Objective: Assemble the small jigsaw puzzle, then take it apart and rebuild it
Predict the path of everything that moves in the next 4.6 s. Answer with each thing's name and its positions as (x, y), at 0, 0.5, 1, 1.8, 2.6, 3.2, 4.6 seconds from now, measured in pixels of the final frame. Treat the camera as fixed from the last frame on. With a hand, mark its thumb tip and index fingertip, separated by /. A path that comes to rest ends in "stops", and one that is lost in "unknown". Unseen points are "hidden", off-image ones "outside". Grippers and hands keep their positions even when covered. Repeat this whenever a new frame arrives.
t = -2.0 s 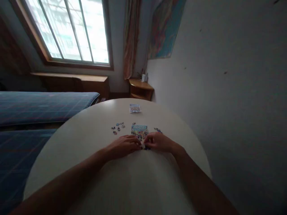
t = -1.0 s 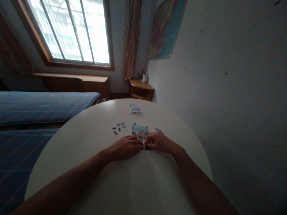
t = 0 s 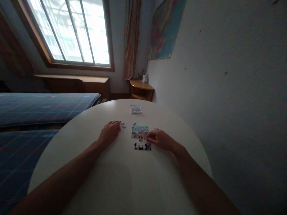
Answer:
small blue jigsaw piece: hidden hidden hidden hidden (118, 125) (136, 134) (137, 143)
left hand: (119, 126)/(122, 123) (116, 126)/(119, 128) (116, 128)/(116, 127) (117, 127)/(116, 128) (119, 126)/(119, 124) (137, 137)/(136, 136) (136, 151)/(138, 151)
right hand: (147, 139)/(146, 140) (148, 139)/(146, 140) (148, 138)/(146, 136) (150, 137)/(149, 129) (146, 149)/(144, 132) (147, 135)/(144, 134) (144, 144)/(139, 144)

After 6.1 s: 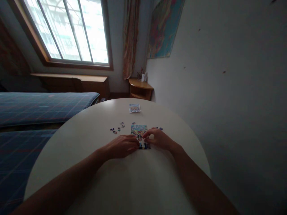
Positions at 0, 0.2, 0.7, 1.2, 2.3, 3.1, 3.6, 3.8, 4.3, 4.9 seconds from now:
left hand: (136, 149)/(139, 150) (136, 149)/(139, 150) (136, 148)/(140, 149) (130, 139)/(134, 138) (111, 129)/(114, 129) (113, 127)/(115, 128) (112, 127)/(114, 128) (110, 126)/(113, 126) (109, 120)/(112, 121) (111, 120)/(112, 123)
right hand: (145, 140)/(143, 139) (148, 141)/(146, 137) (148, 141)/(146, 137) (149, 139)/(146, 135) (159, 128)/(158, 124) (158, 129)/(157, 125) (158, 129)/(158, 125) (158, 129)/(158, 125) (169, 118)/(162, 123) (156, 129)/(155, 128)

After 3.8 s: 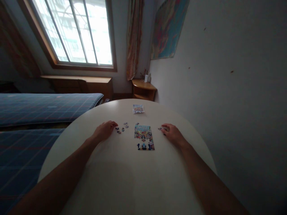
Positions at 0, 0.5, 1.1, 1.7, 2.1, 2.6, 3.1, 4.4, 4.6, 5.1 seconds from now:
jigsaw corner piece: (160, 129) (160, 129) (160, 129) (159, 129) (145, 132) (138, 140) (137, 142) (136, 148) stops
left hand: (114, 126)/(117, 126) (113, 120)/(115, 122) (115, 121)/(116, 123) (121, 121)/(122, 124) (136, 135)/(137, 135) (138, 141)/(137, 141) (137, 143)/(135, 142) (134, 147)/(135, 148) (134, 147)/(134, 147) (132, 143)/(132, 144)
right hand: (162, 130)/(161, 126) (173, 119)/(166, 124) (160, 130)/(159, 129) (159, 128)/(159, 130) (147, 132)/(146, 133) (139, 141)/(140, 140) (140, 148)/(138, 140) (140, 153)/(138, 151) (140, 153)/(138, 151) (144, 145)/(141, 144)

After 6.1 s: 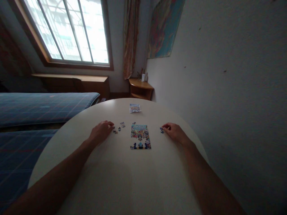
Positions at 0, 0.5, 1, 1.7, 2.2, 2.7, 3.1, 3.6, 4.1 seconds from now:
small dark blue jigsaw piece: (161, 128) (161, 128) (158, 129) (156, 128) (155, 128) (155, 127) (154, 127) (140, 132) (136, 134)
left hand: (112, 127)/(113, 126) (113, 128)/(114, 128) (113, 128)/(114, 128) (114, 128)/(115, 128) (114, 128)/(115, 128) (114, 128)/(115, 128) (114, 128)/(115, 128) (132, 132)/(133, 133) (136, 135)/(139, 133)
right hand: (163, 129)/(162, 128) (161, 129)/(161, 128) (159, 131)/(158, 130) (157, 127)/(156, 129) (156, 129)/(154, 128) (156, 129)/(154, 128) (156, 129)/(153, 127) (141, 135)/(142, 131) (135, 138)/(140, 135)

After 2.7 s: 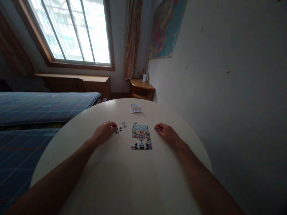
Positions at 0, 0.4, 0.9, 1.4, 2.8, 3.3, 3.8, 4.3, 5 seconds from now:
small dark blue jigsaw piece: (156, 128) (155, 128) (141, 132) (138, 134) (136, 139) (136, 141) (136, 143) (134, 144) (133, 145)
left hand: (115, 128)/(116, 127) (115, 127)/(116, 128) (133, 132)/(134, 133) (137, 135)/(139, 134) (134, 142)/(136, 138) (133, 143)/(136, 139) (134, 142)/(135, 139) (117, 126)/(117, 125) (116, 132)/(116, 132)
right hand: (157, 130)/(155, 129) (157, 130)/(154, 127) (142, 135)/(143, 132) (136, 138)/(141, 135) (137, 150)/(137, 150) (137, 150)/(138, 150) (138, 150)/(137, 150) (136, 151)/(133, 150) (143, 137)/(140, 136)

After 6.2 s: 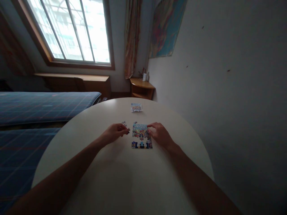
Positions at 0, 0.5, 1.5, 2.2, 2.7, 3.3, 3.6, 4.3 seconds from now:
small multicolored jigsaw piece: (128, 131) (134, 134) (136, 133) (137, 135) stops
left hand: (128, 131)/(127, 132) (135, 135)/(133, 137) (136, 135)/(135, 136) (135, 136)/(136, 136) (134, 138)/(136, 138) (135, 139)/(136, 140) (134, 139)/(136, 140) (133, 137)/(136, 137)
right hand: (149, 130)/(147, 127) (135, 140)/(133, 133) (138, 138)/(132, 132) (139, 138)/(136, 135) (144, 136)/(140, 134) (142, 139)/(139, 138) stops

